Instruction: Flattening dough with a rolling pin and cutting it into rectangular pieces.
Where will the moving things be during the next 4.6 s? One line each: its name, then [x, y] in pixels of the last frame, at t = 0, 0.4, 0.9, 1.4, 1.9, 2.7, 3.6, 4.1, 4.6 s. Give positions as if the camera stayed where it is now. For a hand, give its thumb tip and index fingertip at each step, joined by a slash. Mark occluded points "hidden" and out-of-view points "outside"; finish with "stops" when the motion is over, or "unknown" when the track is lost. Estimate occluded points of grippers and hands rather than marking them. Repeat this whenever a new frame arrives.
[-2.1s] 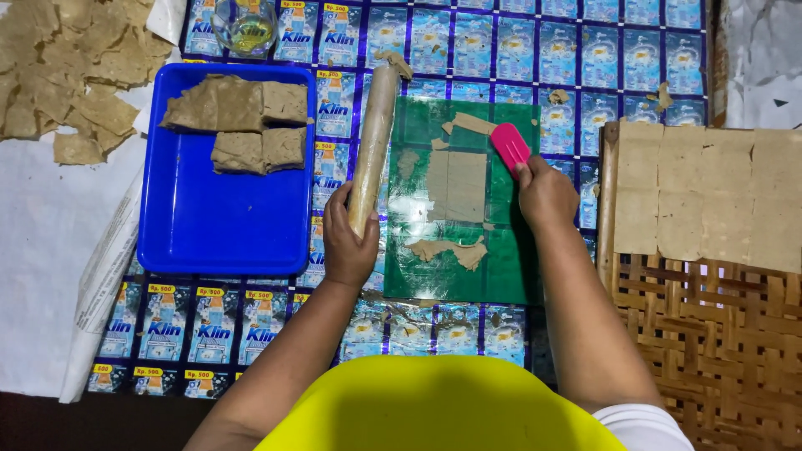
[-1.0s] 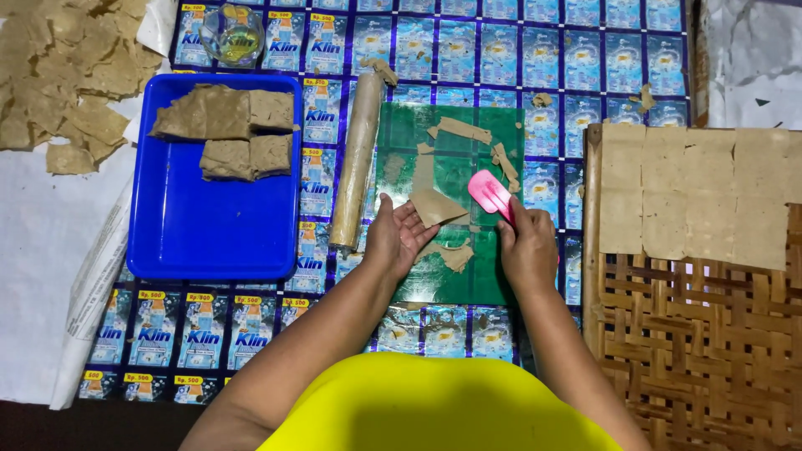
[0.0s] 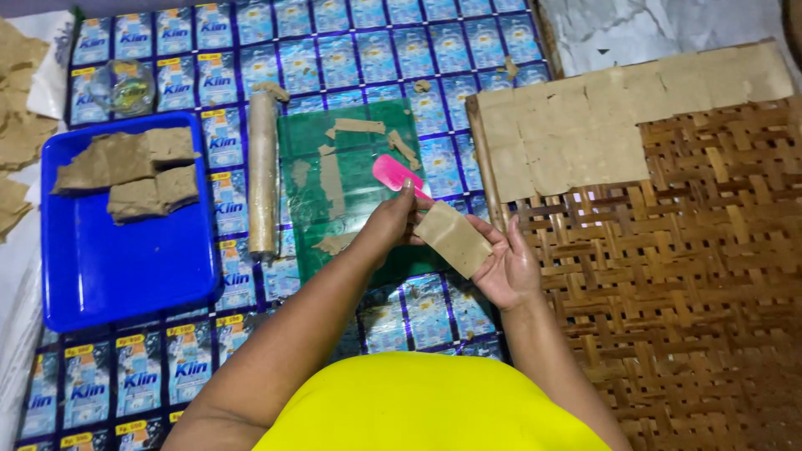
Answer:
pink spatula: [409, 187] [426, 178] [426, 178] [426, 178] [426, 178] [382, 230] [394, 200] [316, 204] [116, 220]
thin rectangular dough piece: [454, 239] [637, 200] [674, 142] [668, 147] [670, 140] hidden hidden hidden hidden
ragged dough scrap: [336, 243] [336, 243] [336, 243] [336, 243] [336, 243] [352, 220] [380, 194] [391, 169] [391, 169]
left hand: [407, 179]/[431, 206] [447, 233]/[437, 202] [453, 234]/[440, 204] [452, 231]/[440, 202] [437, 223]/[440, 193] [338, 247]/[327, 212] [335, 248]/[329, 217] [287, 269]/[302, 242] [122, 263]/[81, 233]
right hand: [518, 218]/[472, 218] [707, 183]/[663, 177] [706, 153]/[709, 138] [704, 146]/[705, 137] [536, 175]/[529, 170] [409, 235]/[391, 232] [423, 214]/[411, 204] [339, 219]/[331, 205] [141, 225]/[139, 228]

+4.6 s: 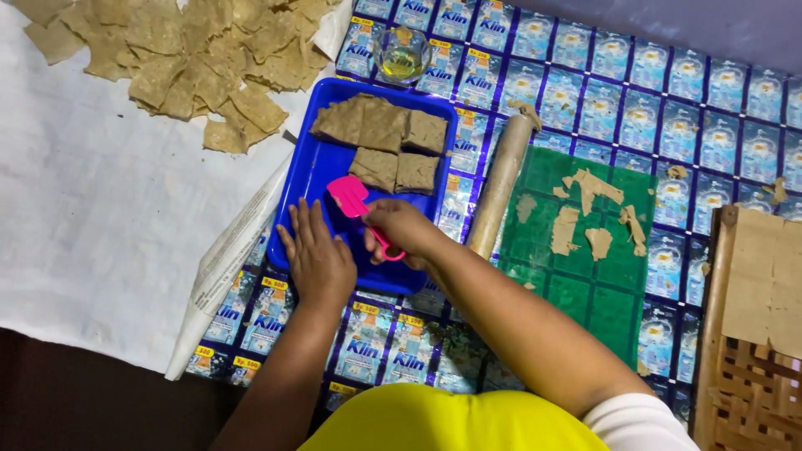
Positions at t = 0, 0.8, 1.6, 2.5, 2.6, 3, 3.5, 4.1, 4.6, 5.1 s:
pink spatula: [361, 210] [332, 177] [347, 169] [341, 194] [339, 190] [344, 188] [347, 183] stops
irregular lump of dough: [337, 119] [337, 119] [338, 109] [351, 111] [346, 111] [343, 106] [315, 84] [315, 74] [335, 88] [558, 162]
large square dough block: [383, 125] [383, 125] [383, 125] [383, 125] [383, 125] [383, 125] [373, 121] [365, 109] [368, 103] [368, 103]
left hand: [335, 242]/[317, 204] [312, 216]/[303, 190] [348, 102]/[324, 119] [362, 128]/[332, 103] [359, 127]/[328, 107] [351, 115]/[323, 102] [311, 91]/[286, 81] [308, 96]/[292, 56] [324, 104]/[290, 77] [543, 178]/[532, 143]
right hand: [369, 217]/[362, 217] [336, 188]/[334, 194] [339, 199]/[340, 197] [337, 207]/[347, 208] [339, 207]/[348, 209] [350, 209]/[363, 202] [365, 209]/[362, 194] [330, 151]/[324, 115] [385, 101]/[368, 107] [567, 178]/[576, 160]

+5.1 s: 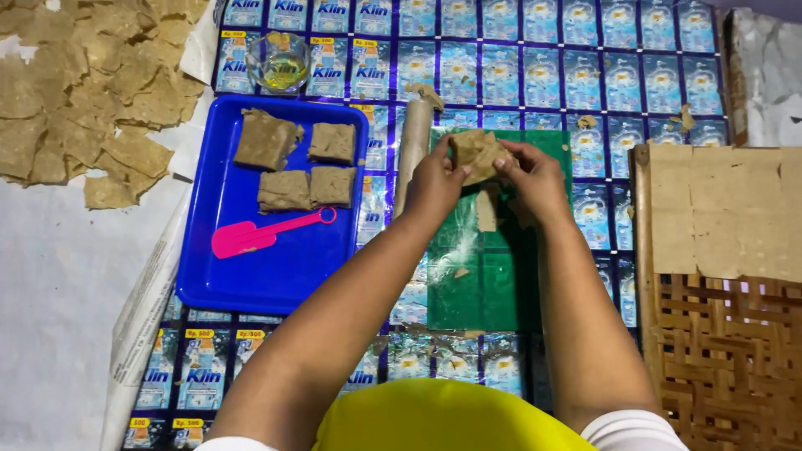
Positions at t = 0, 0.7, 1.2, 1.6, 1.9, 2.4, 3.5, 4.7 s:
wooden rolling pin: [414, 153] [414, 153] [414, 153] [415, 153] [438, 183] [509, 132] [495, 145] [495, 161]
irregular lump of dough: [477, 154] [500, 129] [503, 141] [512, 135] stops
left hand: [472, 169]/[454, 134] [489, 111]/[489, 134] [481, 143]/[479, 130] [408, 196]/[399, 160] [398, 236]/[389, 193] [475, 159]/[458, 124] [439, 124]/[427, 135] [446, 145]/[435, 115]
right hand: [496, 164]/[500, 143] [481, 147]/[488, 138] [493, 159]/[507, 122] [502, 225]/[507, 206] [544, 190]/[540, 193] [538, 111]/[541, 126] [520, 132]/[520, 149] [515, 146]/[531, 121]

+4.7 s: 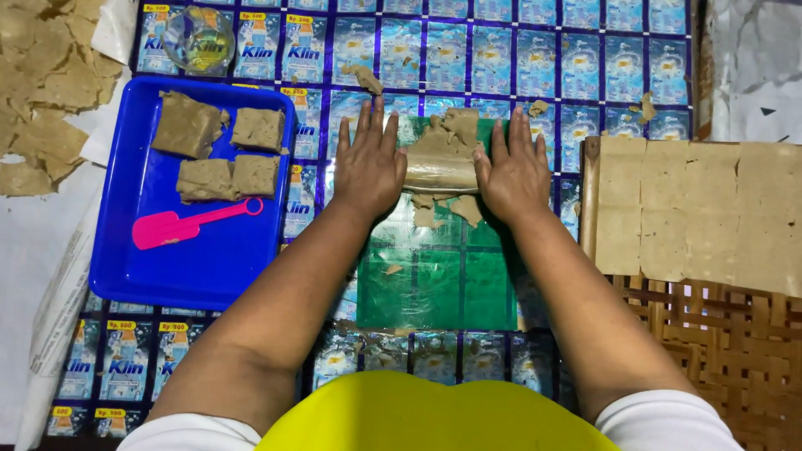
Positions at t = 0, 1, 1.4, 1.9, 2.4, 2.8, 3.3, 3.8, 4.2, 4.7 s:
wooden rolling pin: [441, 173] [443, 166] [442, 187] [450, 198] [443, 187] [444, 180] [438, 209] [441, 200] [441, 172] [436, 187]
left hand: [402, 150]/[394, 116] [398, 130]/[393, 90] [413, 184]/[401, 155] [419, 215]/[410, 178] [412, 154]/[406, 130] [401, 140]/[399, 96] [407, 198]/[403, 167] [413, 179]/[406, 150] [405, 113]/[392, 78] [400, 164]/[395, 129]
right hand: [477, 151]/[498, 123] [483, 126]/[497, 96] [476, 179]/[499, 142] [483, 227]/[495, 182] [475, 154]/[484, 126] [475, 128]/[502, 97] [468, 199]/[501, 167] [473, 182]/[502, 153] [473, 110]/[502, 81] [468, 159]/[492, 128]

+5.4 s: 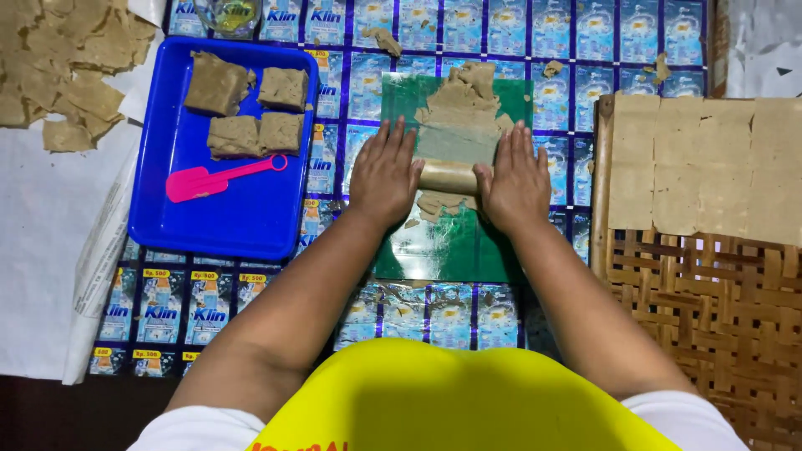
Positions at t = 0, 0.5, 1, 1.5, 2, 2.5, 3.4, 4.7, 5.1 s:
wooden rolling pin: [447, 177] [449, 183] [422, 135] [427, 165] [451, 158] [440, 150] [428, 178] [438, 119] [434, 165]
left hand: [422, 162]/[413, 132] [420, 195]/[407, 157] [396, 176]/[371, 146] [407, 192]/[395, 155] [429, 136]/[413, 107] [413, 157]/[405, 125] [406, 193]/[399, 159] [401, 105]/[392, 58] [404, 184]/[401, 147]
right hand: [477, 166]/[506, 134] [533, 178]/[538, 170] [484, 203]/[488, 201] [503, 141]/[517, 124] [500, 137]/[513, 110] [487, 148]/[497, 117] [473, 182]/[503, 142] [475, 90]/[498, 54] [477, 176]/[500, 139]

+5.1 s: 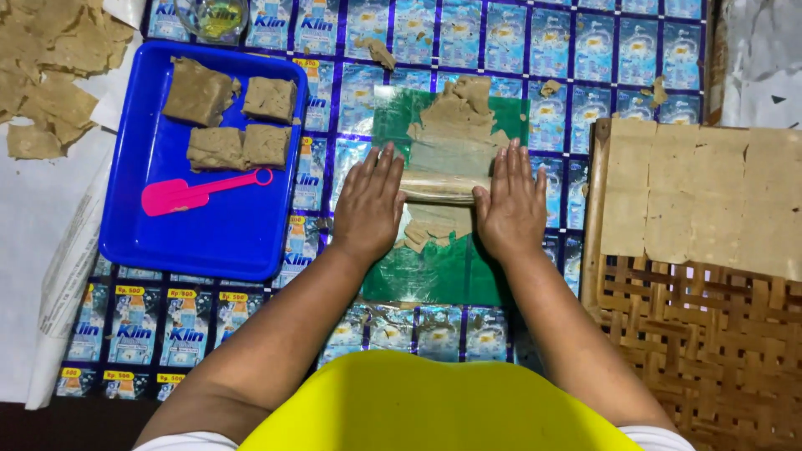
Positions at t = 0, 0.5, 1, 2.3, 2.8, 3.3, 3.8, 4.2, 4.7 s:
wooden rolling pin: [439, 188] [457, 202] [459, 211] [343, 214] stops
pink spatula: [200, 192] [200, 192] [200, 192] [200, 192] [253, 209] [417, 309] [490, 247] [540, 217] [519, 213]
left hand: [404, 195]/[401, 158] [417, 154]/[411, 120] [423, 165]/[413, 136] [314, 192]/[314, 190] [259, 211]/[245, 202] [405, 286]/[407, 284] [444, 275]/[448, 228] [446, 266]/[448, 230] [446, 265]/[447, 232]
right hand: [477, 188]/[502, 151] [494, 147]/[507, 123] [496, 165]/[519, 136] [404, 300]/[402, 298] [405, 289]/[403, 287] [436, 263]/[415, 270] [508, 257]/[498, 245] [549, 218]/[550, 217] [524, 215]/[528, 216]

